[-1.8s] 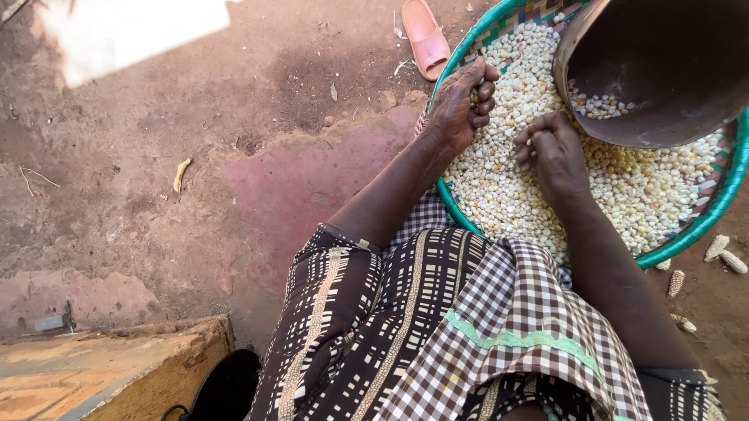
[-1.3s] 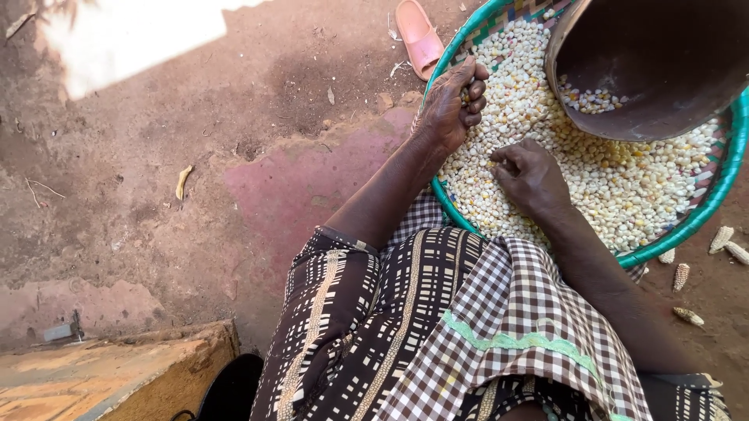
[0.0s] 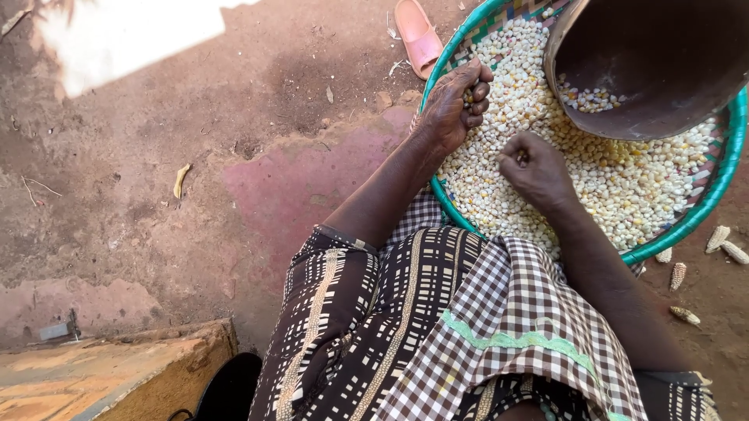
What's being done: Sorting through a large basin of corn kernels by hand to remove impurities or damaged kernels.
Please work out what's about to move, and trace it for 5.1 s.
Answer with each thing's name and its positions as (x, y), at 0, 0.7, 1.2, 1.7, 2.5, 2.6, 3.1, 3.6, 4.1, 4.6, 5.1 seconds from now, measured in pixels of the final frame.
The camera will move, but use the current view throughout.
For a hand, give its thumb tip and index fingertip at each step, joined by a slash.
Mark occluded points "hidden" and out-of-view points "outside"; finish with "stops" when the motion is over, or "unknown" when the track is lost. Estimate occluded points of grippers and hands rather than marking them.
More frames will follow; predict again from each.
right hand: (501, 163)/(507, 162) (491, 185)/(488, 181) (499, 188)/(495, 182) (497, 191)/(496, 184) (483, 197)/(484, 192) (483, 197)/(486, 194) (506, 170)/(510, 168) (516, 162)/(513, 180) (498, 198)/(498, 195) (504, 181)/(510, 178) (480, 183)/(480, 185)

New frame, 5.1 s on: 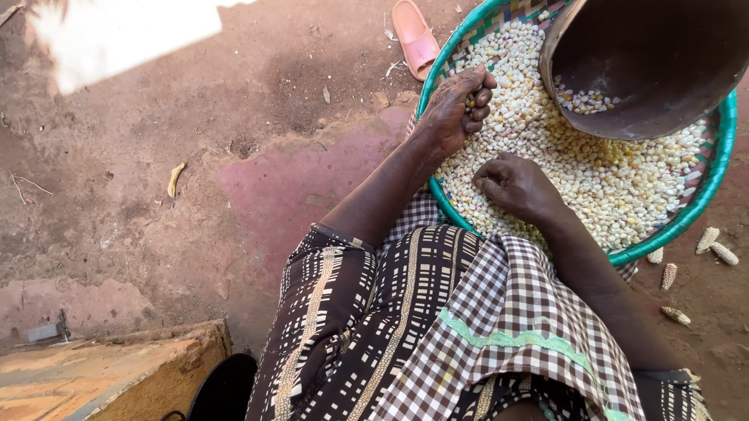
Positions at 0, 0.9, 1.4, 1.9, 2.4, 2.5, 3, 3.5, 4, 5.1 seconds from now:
right hand: (479, 183)/(479, 185) (476, 189)/(480, 188) (494, 180)/(493, 177) (519, 150)/(516, 140) (505, 155)/(509, 139) (504, 154)/(509, 138) (507, 160)/(508, 144) (504, 161)/(505, 156) (498, 178)/(497, 172) (465, 204)/(476, 197)

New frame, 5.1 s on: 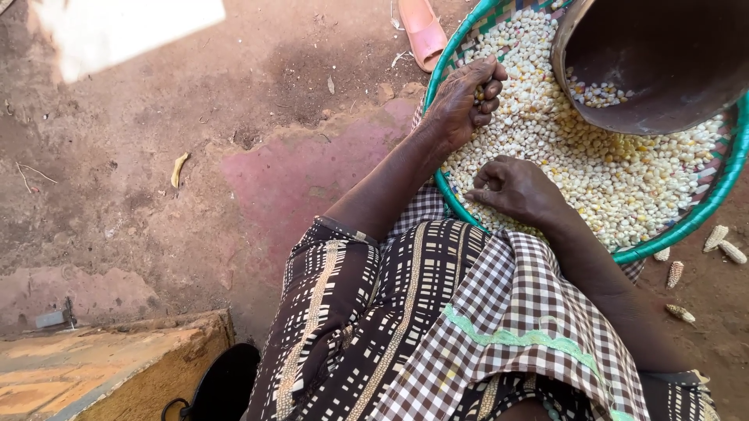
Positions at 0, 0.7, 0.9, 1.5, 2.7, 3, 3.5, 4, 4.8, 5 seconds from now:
handful of discolored corn kernels: (479, 95) (480, 96) (480, 96) (508, 149) (466, 81) (468, 84) (470, 89) stops
left hand: (490, 59)/(499, 76) (492, 61)/(500, 77) (492, 60)/(499, 78) (514, 98)/(530, 139) (468, 46)/(484, 55) (471, 47)/(489, 61) (473, 51)/(491, 67) (476, 53)/(492, 68) (472, 52)/(488, 66) (472, 49)/(488, 67)
right hand: (471, 200)/(482, 193) (484, 197)/(486, 195) (491, 188)/(490, 186) (526, 134)/(527, 133) (505, 164)/(502, 159) (487, 150)/(478, 134) (489, 165)/(492, 158) (501, 158)/(493, 139) (474, 123)/(473, 133) (480, 186)/(476, 185)

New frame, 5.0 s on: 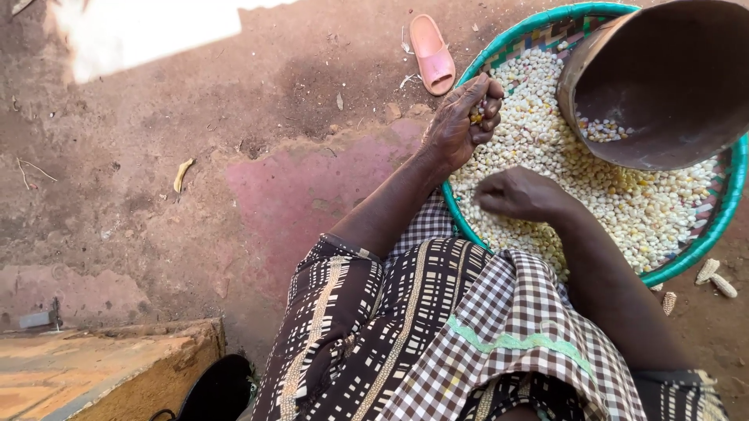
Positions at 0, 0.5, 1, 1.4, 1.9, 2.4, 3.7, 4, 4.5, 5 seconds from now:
right hand: (484, 205)/(480, 204) (516, 171)/(515, 170) (494, 169)/(496, 165) (510, 168)/(498, 149) (479, 175)/(478, 168) (477, 180)/(477, 171) (467, 170)/(465, 162) (471, 173)/(466, 163) (493, 159)/(496, 159) (467, 171)/(468, 172)

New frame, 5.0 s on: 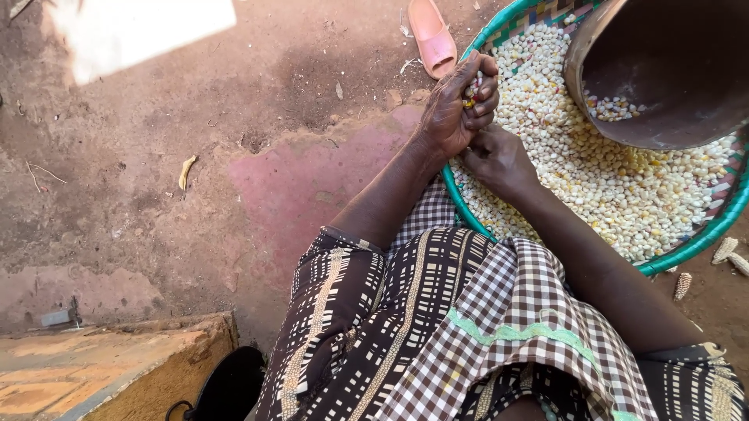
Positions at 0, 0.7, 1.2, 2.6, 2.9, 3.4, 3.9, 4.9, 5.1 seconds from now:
handful of discolored corn kernels: (472, 94) (469, 93) (470, 94) (494, 86) (494, 111) (496, 118) (470, 99) stops
left hand: (473, 57)/(492, 69) (469, 57)/(489, 70) (472, 59)/(490, 72) (502, 45)/(517, 60) (496, 74)/(512, 86) (496, 81)/(512, 99) (463, 58)/(483, 73) (476, 61)/(487, 77) (474, 61)/(486, 77)
right hand: (466, 158)/(467, 159) (519, 139)/(513, 139) (492, 179)/(492, 170) (487, 185)/(487, 182) (521, 156)/(516, 156) (552, 112)/(522, 77) (482, 157)/(505, 116) (540, 157)/(536, 156) (527, 163)/(528, 153)

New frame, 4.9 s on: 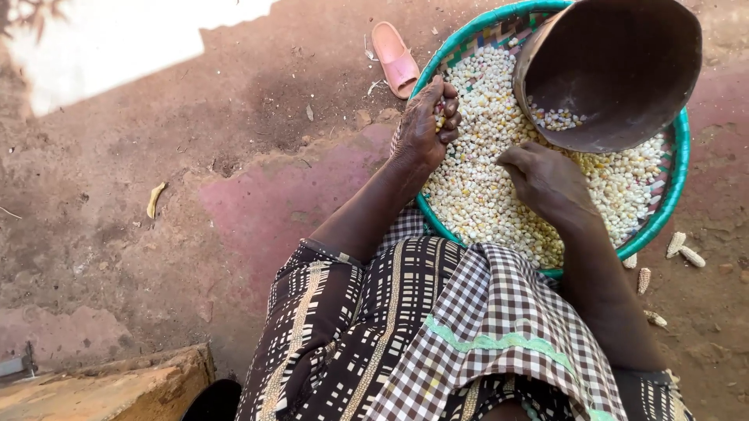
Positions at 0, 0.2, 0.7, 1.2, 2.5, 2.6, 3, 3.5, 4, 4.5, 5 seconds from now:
right hand: (505, 166)/(501, 164) (495, 171)/(495, 162) (475, 164)/(473, 162) (493, 151)/(486, 145) (455, 182)/(455, 179) (461, 172)/(461, 174) (488, 163)/(488, 170) (480, 201)/(481, 197) (485, 199)/(484, 194) (514, 166)/(530, 171) (451, 192)/(444, 180)

